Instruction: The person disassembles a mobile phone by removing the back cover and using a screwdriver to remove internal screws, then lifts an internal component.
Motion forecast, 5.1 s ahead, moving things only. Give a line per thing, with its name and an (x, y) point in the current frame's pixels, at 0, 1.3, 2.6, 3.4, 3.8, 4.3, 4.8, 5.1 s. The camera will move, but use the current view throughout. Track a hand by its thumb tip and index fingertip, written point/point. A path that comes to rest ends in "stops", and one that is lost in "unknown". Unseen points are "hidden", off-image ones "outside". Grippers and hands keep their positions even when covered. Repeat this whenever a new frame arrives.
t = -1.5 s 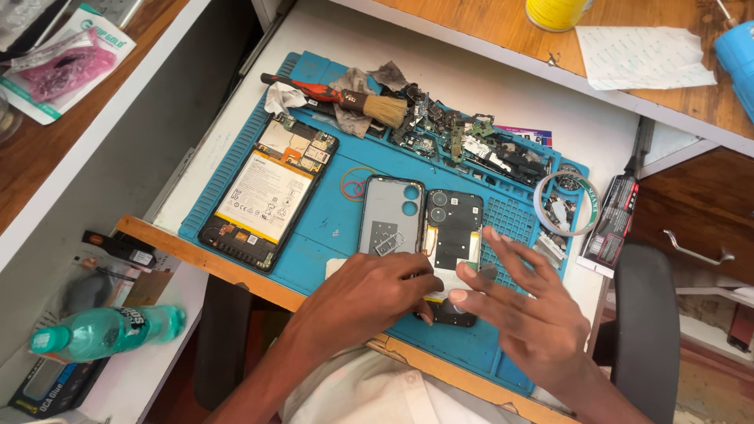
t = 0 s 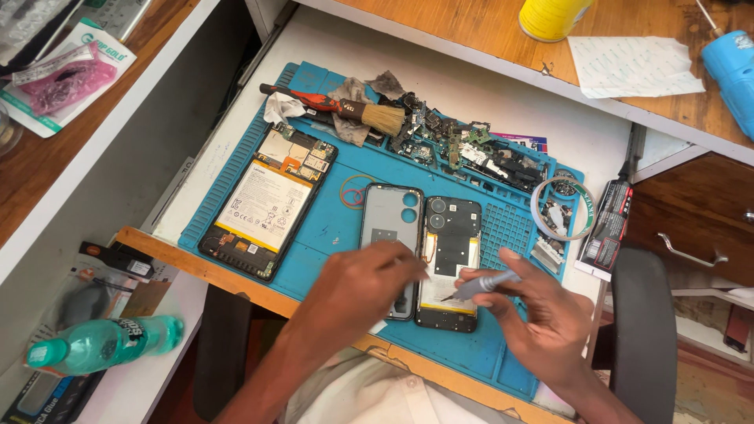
silver precision screwdriver: (481, 286) hidden hidden (442, 309) (439, 305) (441, 305) (454, 297) (443, 302)
left hand: (400, 283)/(422, 271) (399, 291)/(397, 279) (407, 320)/(405, 306) (413, 326)/(407, 311) (410, 326)/(405, 311) (410, 326)/(406, 309) (410, 312)/(405, 304) (389, 264)/(388, 255)
right hand: (487, 297)/(503, 249) (439, 321)/(412, 312) (461, 301)/(435, 293) (475, 307)/(455, 279) (474, 304)/(447, 278) (474, 303)/(450, 278) (481, 297)/(474, 263) (468, 301)/(447, 268)

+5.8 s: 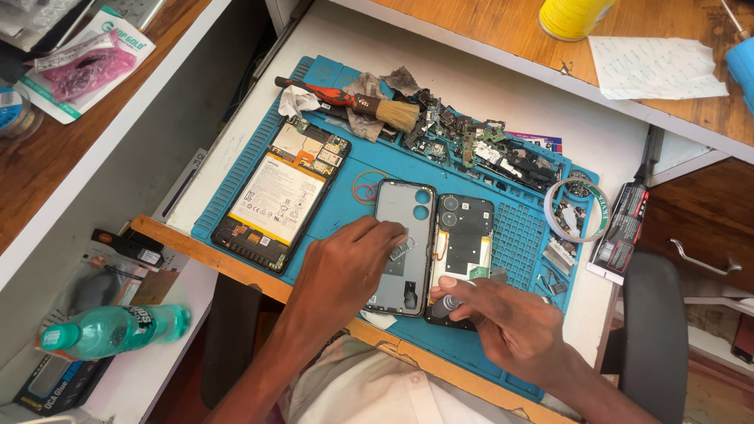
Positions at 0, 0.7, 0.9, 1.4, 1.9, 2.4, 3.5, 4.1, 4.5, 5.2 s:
silver precision screwdriver: (447, 305) (444, 311) hidden hidden hidden hidden (494, 280) (551, 216) (544, 219) (540, 221)
small black speaker cover strip: (452, 323) (452, 323) (452, 323) (452, 323) (452, 323) (452, 323) (452, 323) (452, 323) (483, 323) hidden
left hand: (396, 245)/(399, 235) (405, 249)/(398, 238) (406, 247)/(397, 239) (410, 251)/(402, 246) (419, 327)/(423, 302) (426, 325)/(428, 311) (430, 333)/(430, 324) (437, 308)/(430, 296) (479, 344)/(468, 321) (453, 330)/(471, 306)
right hand: (482, 307)/(455, 278) (479, 314)/(449, 287) (442, 347)/(441, 319) (470, 307)/(445, 297) (475, 310)/(453, 303) (452, 324)/(444, 309) (494, 289)/(518, 249) (539, 229)/(564, 170) (530, 232)/(555, 175) (534, 228)/(552, 174)

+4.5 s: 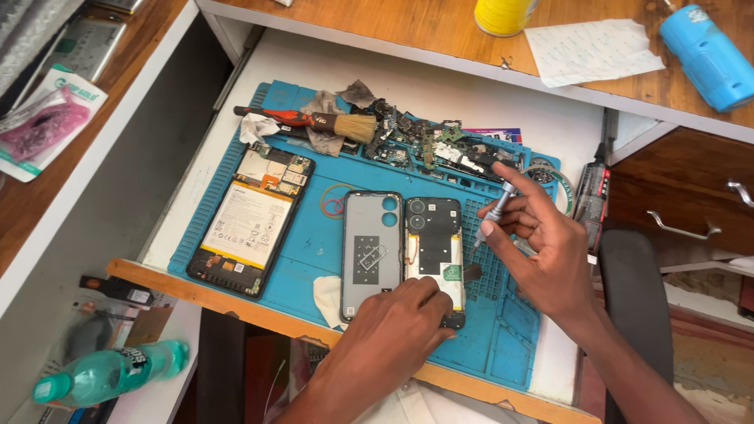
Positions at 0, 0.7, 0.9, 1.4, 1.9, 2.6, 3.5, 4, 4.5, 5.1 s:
small black speaker cover strip: (451, 320) hidden hidden hidden hidden hidden (340, 248) (340, 248) (339, 251) (388, 288)
left hand: (450, 341)/(438, 320) (425, 331)/(440, 305) (433, 328)/(442, 306) (428, 350)/(441, 310) (430, 361)/(457, 322) (357, 247)/(357, 230) (403, 325)/(426, 318) (381, 307)/(380, 300) (346, 266)/(333, 243) (380, 302)/(379, 280)
right hand: (483, 226)/(499, 168) (487, 221)/(497, 167) (487, 220)/(496, 166) (489, 215)/(498, 163) (492, 216)/(501, 163) (473, 224)/(479, 187) (471, 226)/(473, 196) stops

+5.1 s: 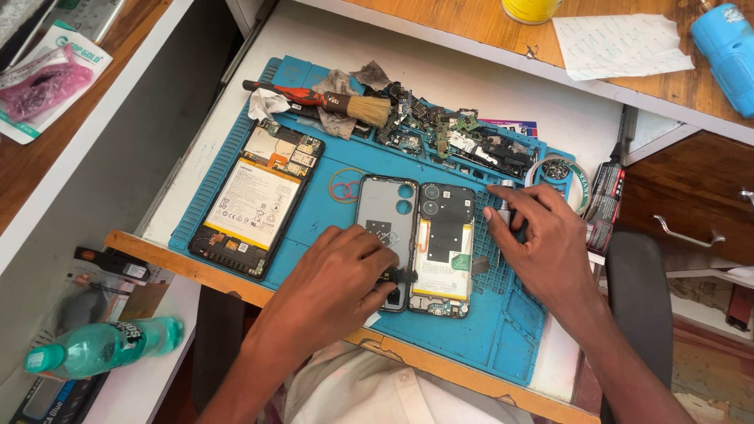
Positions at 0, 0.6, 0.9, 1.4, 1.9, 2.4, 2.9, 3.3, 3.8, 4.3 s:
silver precision screwdriver: (504, 212) (507, 212) (482, 220) stops
black motherboard cover with camera lenses: (447, 214) (447, 214) (447, 214) (458, 211) (455, 200) (525, 172) (533, 164) (533, 164) (526, 166) (523, 167)
left hand: (390, 289)/(389, 267) (408, 252)/(402, 236) (440, 256)/(450, 200) (430, 211)/(440, 206) (442, 262)/(445, 203) (417, 210)/(416, 200) (421, 218)/(420, 214) (419, 220)/(422, 213) (417, 215)/(420, 209) (420, 220)/(424, 211)
right hand: (490, 215)/(492, 189) (492, 216)/(493, 190) (497, 219)/(499, 191) (457, 252)/(463, 210) (483, 205)/(470, 191) (539, 177)/(539, 173) (541, 177)/(544, 167) (539, 177)/(545, 167) (535, 179)/(541, 163) (533, 180)/(536, 166)

